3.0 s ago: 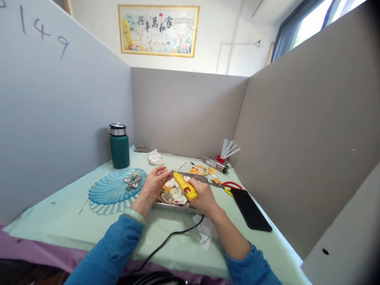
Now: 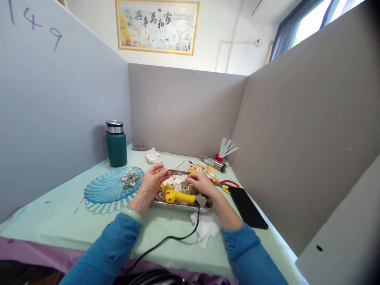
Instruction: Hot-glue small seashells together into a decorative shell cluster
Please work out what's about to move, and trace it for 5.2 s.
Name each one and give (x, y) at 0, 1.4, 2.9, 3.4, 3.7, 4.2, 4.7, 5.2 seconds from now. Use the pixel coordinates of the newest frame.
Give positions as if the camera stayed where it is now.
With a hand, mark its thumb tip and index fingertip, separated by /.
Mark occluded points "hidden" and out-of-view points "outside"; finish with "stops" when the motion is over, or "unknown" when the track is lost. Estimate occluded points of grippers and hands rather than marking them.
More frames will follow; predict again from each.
small seashell piece: (169, 171) (174, 174) (175, 173) (178, 174) (175, 172) (176, 174) (175, 175) (171, 171)
gray-white seashell: hidden (187, 169) (178, 173) (180, 174) (176, 171) (176, 174) (176, 175) (173, 170)
left hand: (169, 170)/(163, 166) (176, 175)/(170, 170) (177, 175)/(171, 173) (180, 180)/(176, 165) (178, 177)/(174, 163) (179, 180)/(176, 164) (179, 180)/(177, 163) (175, 174)/(170, 162)
right hand: (186, 180)/(185, 182) (189, 170)/(185, 171) (180, 178)/(178, 175) (183, 175)/(178, 172) (181, 173)/(179, 174) (182, 175)/(178, 175) (181, 176)/(178, 177) (184, 175)/(183, 177)

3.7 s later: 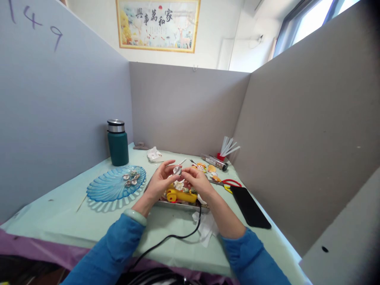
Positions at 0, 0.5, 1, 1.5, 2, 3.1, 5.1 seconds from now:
yellow hot glue gun: (178, 196) (178, 196) (178, 196) (178, 196) (176, 189) (190, 164) hidden
small seashell piece: (176, 171) (177, 173) (177, 174) (173, 170) (164, 167) (178, 174) (128, 173)
gray-white seashell: (178, 170) (178, 173) (177, 174) (174, 169) (165, 166) (179, 174) (130, 173)
left hand: (179, 176)/(175, 162) (181, 179)/(177, 163) (180, 179)/(179, 162) (176, 173)/(171, 160) (168, 168)/(160, 160) (177, 176)/(176, 163) (130, 175)/(129, 165)
right hand: (182, 172)/(181, 173) (183, 174)/(180, 173) (183, 175)/(179, 176) (185, 173)/(184, 176) (180, 192)/(183, 189) (182, 174)/(184, 172) unknown

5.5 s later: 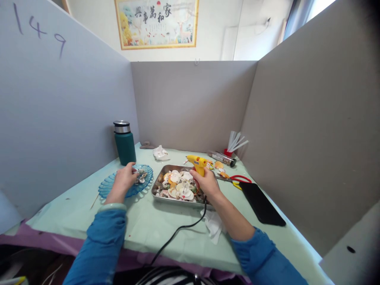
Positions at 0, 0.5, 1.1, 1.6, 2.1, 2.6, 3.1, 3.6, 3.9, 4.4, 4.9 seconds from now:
yellow hot glue gun: (198, 163) (198, 164) (213, 158) (212, 159) (215, 158) (212, 159) (210, 160) (206, 162) stops
tiny pale seashell: hidden hidden hidden hidden hidden hidden (178, 173) (185, 171) (190, 171) stops
left hand: (137, 172)/(136, 164) (137, 171)/(137, 163) (179, 185)/(186, 175) (179, 183)/(186, 174) (194, 190)/(200, 178) (180, 180)/(185, 171) (178, 181)/(183, 171) (188, 172)/(184, 165) stops
right hand: (191, 170)/(193, 171) (191, 170)/(193, 171) (204, 163)/(206, 164) (203, 164)/(205, 165) (206, 162)/(207, 163) (204, 164)/(205, 165) (202, 165)/(204, 166) (198, 168)/(200, 168) (196, 169)/(198, 170) (197, 168)/(200, 166) (196, 169)/(198, 168)

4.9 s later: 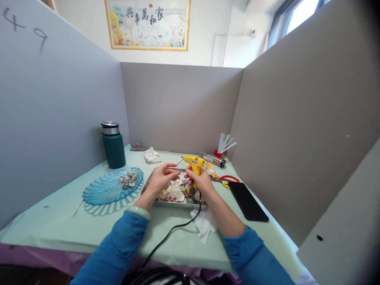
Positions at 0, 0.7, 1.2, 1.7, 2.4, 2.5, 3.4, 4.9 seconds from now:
yellow hot glue gun: (195, 163) (195, 162) (195, 162) (197, 162) (187, 168) stops
tiny pale seashell: (180, 172) (178, 171) (176, 172) (176, 171) (164, 166) stops
left hand: (180, 172)/(177, 166) (180, 171)/(176, 165) (178, 172)/(175, 166) (179, 171)/(175, 165) (166, 165)/(159, 160) (167, 165)/(160, 160) (166, 166)/(159, 161) (164, 166)/(156, 160)
right hand: (186, 170)/(189, 170) (186, 172)/(189, 168) (185, 171)/(188, 167) (186, 170)/(190, 167) (180, 176)/(185, 180) (181, 177)/(185, 179) (180, 176)/(183, 179) (180, 178)/(181, 179)

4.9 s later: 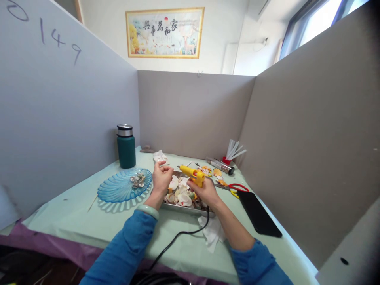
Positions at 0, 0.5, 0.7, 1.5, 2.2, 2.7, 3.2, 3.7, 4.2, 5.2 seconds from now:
yellow hot glue gun: (194, 174) (193, 175) (194, 173) (193, 175) (204, 168) (204, 169) (200, 171) (192, 177) stops
tiny pale seashell: (173, 169) (174, 169) (175, 169) (174, 170) (184, 175) (184, 173) (178, 172) (175, 171) stops
left hand: (173, 169)/(166, 162) (174, 168)/(167, 162) (175, 169)/(169, 162) (175, 169)/(169, 164) (186, 175)/(181, 167) (185, 174)/(181, 167) (180, 171)/(174, 165) (176, 169)/(170, 164) stops
right hand: (189, 182)/(190, 183) (188, 182)/(190, 183) (189, 181)/(191, 182) (188, 182)/(190, 183) (196, 174)/(197, 178) (195, 175)/(196, 180) (193, 178)/(193, 180) (189, 183)/(189, 183) stops

